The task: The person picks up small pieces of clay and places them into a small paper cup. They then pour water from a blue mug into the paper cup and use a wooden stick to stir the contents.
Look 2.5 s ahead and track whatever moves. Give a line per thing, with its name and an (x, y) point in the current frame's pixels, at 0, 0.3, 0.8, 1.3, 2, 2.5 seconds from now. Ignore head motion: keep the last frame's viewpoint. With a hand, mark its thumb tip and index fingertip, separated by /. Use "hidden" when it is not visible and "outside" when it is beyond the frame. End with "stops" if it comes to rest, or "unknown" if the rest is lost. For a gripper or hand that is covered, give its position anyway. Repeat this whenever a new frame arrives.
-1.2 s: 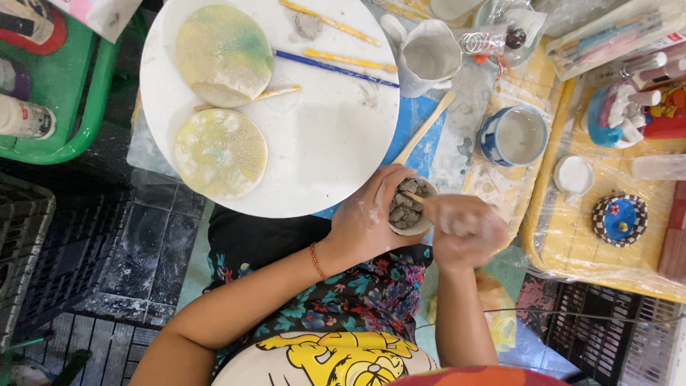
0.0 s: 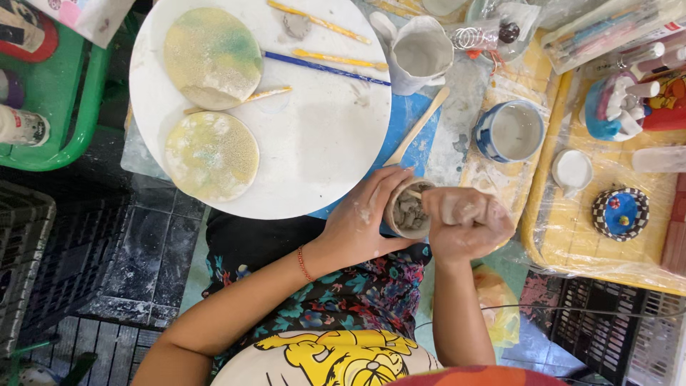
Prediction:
wooden stirring stick: (417, 196) (415, 208) (415, 205) (399, 201) (409, 199) (405, 198)
left hand: (418, 244)/(410, 169) (419, 237)/(391, 178) (417, 241)/(402, 170) stops
right hand: (502, 203)/(474, 222) (517, 253)/(473, 268) (517, 260)/(465, 268) (470, 230)/(444, 247) (484, 240)/(453, 253) (490, 233)/(457, 248)

